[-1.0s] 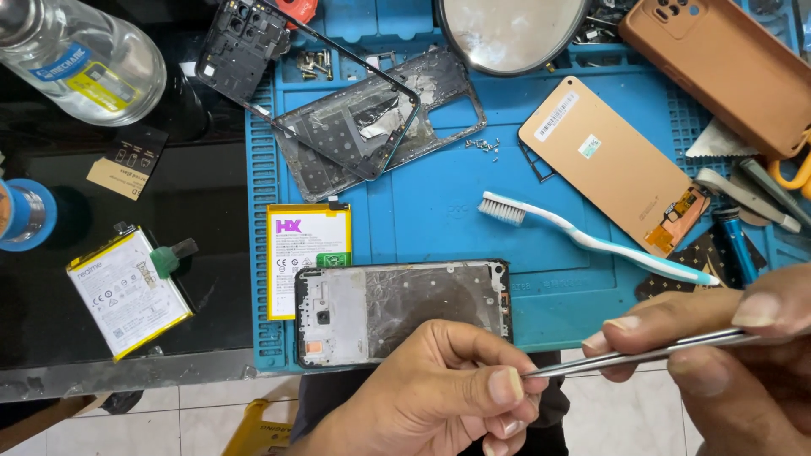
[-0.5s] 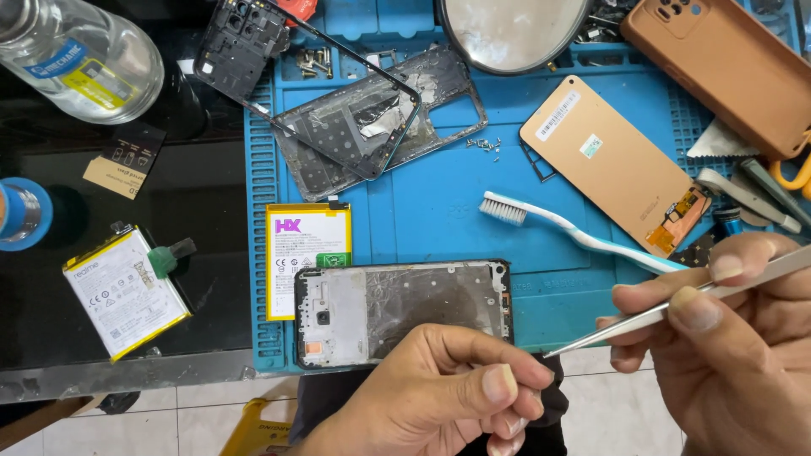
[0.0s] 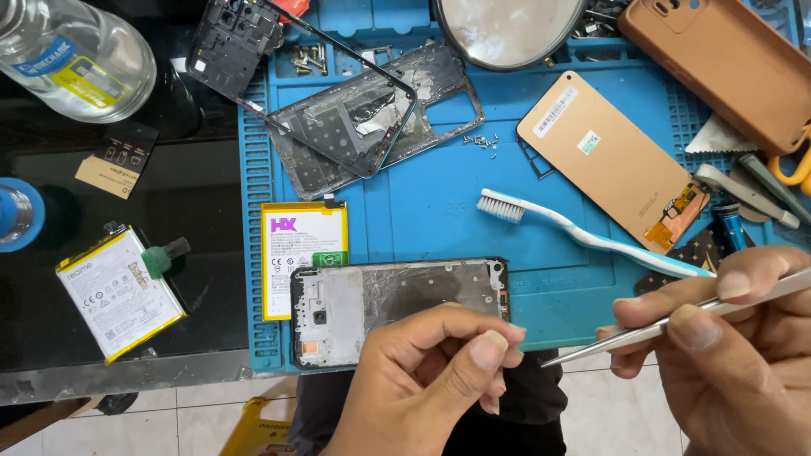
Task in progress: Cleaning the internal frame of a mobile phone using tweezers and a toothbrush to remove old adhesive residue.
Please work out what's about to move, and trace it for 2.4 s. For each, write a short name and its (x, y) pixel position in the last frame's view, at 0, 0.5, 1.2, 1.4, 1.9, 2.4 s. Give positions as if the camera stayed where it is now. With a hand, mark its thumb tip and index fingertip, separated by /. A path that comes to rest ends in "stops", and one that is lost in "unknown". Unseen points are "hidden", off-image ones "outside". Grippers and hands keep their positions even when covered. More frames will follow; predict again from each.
metal tweezers: (678, 319) (686, 319) (654, 365) (648, 369) (646, 364) (647, 360)
left hand: (500, 337)/(521, 335) (538, 364)/(531, 370) (497, 310)/(509, 320) (502, 309)/(513, 322) (507, 313)/(519, 322) (507, 313)/(518, 324)
right hand: (693, 312)/(722, 289) (666, 317)/(707, 297) (649, 365)/(683, 364) (634, 373)/(680, 371) (635, 362)/(667, 367) (637, 356)/(666, 361)

